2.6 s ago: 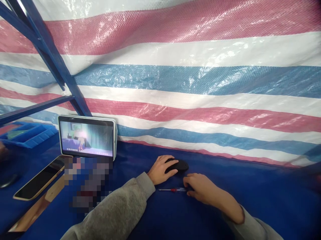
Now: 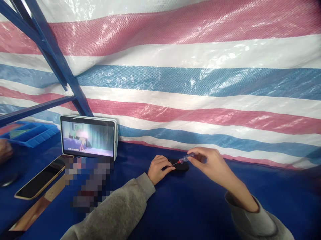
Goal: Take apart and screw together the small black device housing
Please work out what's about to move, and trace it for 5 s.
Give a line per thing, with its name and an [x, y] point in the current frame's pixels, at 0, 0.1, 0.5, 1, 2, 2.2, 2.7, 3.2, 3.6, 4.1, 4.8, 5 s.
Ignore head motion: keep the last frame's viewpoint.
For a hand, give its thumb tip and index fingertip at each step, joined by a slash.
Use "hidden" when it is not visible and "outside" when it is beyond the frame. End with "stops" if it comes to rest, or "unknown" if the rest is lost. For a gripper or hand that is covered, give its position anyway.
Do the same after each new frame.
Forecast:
small screwdriver with clear and red handle: [183, 160] [183, 160] [182, 161] [183, 158] [192, 157] [192, 158] stops
left hand: [176, 168]/[172, 168] [175, 168]/[172, 168] [175, 168]/[172, 169] [177, 172]/[176, 160] [177, 174]/[181, 167] stops
right hand: [190, 157]/[188, 158] [190, 157]/[188, 157] [188, 159]/[186, 159] [186, 154]/[184, 154] [191, 152]/[193, 157] [193, 154]/[189, 154] [194, 154]/[190, 154] [192, 153]/[186, 152] [193, 155]/[187, 154] [195, 153]/[189, 151] [190, 154]/[190, 156] [192, 153]/[189, 155]

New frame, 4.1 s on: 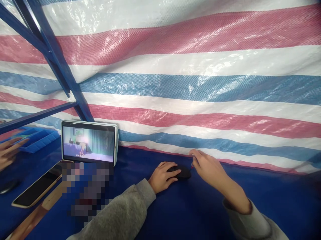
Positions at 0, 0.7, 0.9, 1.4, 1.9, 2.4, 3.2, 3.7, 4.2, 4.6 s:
right hand: [195, 158]/[190, 156] [191, 159]/[191, 161] [192, 158]/[190, 160] [189, 159]/[189, 161] [193, 161]/[188, 157] [191, 159]/[191, 158] [193, 158]/[190, 160] [192, 158]/[189, 159] [189, 159]/[190, 160] [196, 164]/[191, 162]

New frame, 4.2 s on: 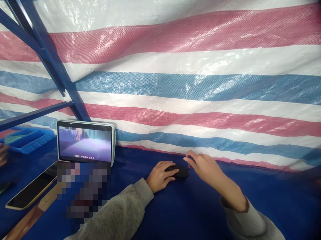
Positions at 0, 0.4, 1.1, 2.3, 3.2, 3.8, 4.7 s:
right hand: [186, 158]/[188, 159] [193, 163]/[188, 161] [186, 160]/[190, 164] [190, 159]/[186, 157] [186, 157]/[187, 157] stops

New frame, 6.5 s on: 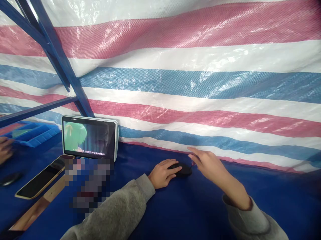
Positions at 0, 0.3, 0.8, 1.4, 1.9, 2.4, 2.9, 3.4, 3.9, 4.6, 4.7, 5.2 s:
small screwdriver with clear and red handle: [194, 161] [195, 161] [194, 161] [194, 161] [185, 170] [175, 188] stops
left hand: [175, 175]/[183, 169] [175, 175]/[183, 169] [175, 175]/[183, 168] [175, 175]/[183, 169] [174, 173]/[181, 165] [174, 167]/[176, 159] [172, 164]/[176, 160] [171, 166]/[175, 165] [171, 165]/[174, 165] [171, 165]/[173, 167] stops
right hand: [191, 154]/[188, 149] [196, 154]/[192, 149] [192, 153]/[192, 149] [192, 155]/[193, 157] [190, 167]/[186, 170] [187, 189]/[182, 189] [181, 174]/[180, 162] stops

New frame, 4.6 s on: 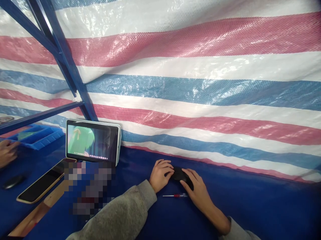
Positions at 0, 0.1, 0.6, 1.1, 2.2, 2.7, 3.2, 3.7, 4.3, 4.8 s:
small screwdriver with clear and red handle: [176, 196] [176, 196] [176, 196] [176, 196] [176, 196] [193, 178] [191, 163] [196, 165] [195, 166] [194, 168]
left hand: [174, 171]/[176, 173] [173, 171]/[176, 174] [173, 171]/[176, 173] [174, 171]/[177, 170] [180, 179]/[181, 166] [181, 182]/[182, 168] stops
right hand: [183, 181]/[183, 170] [183, 181]/[182, 170] [183, 181]/[183, 170] [183, 180]/[182, 170] [188, 185]/[188, 186] [195, 171]/[194, 173] [193, 158]/[193, 162] [197, 159]/[199, 166] [192, 157]/[194, 164] [194, 162]/[187, 160]

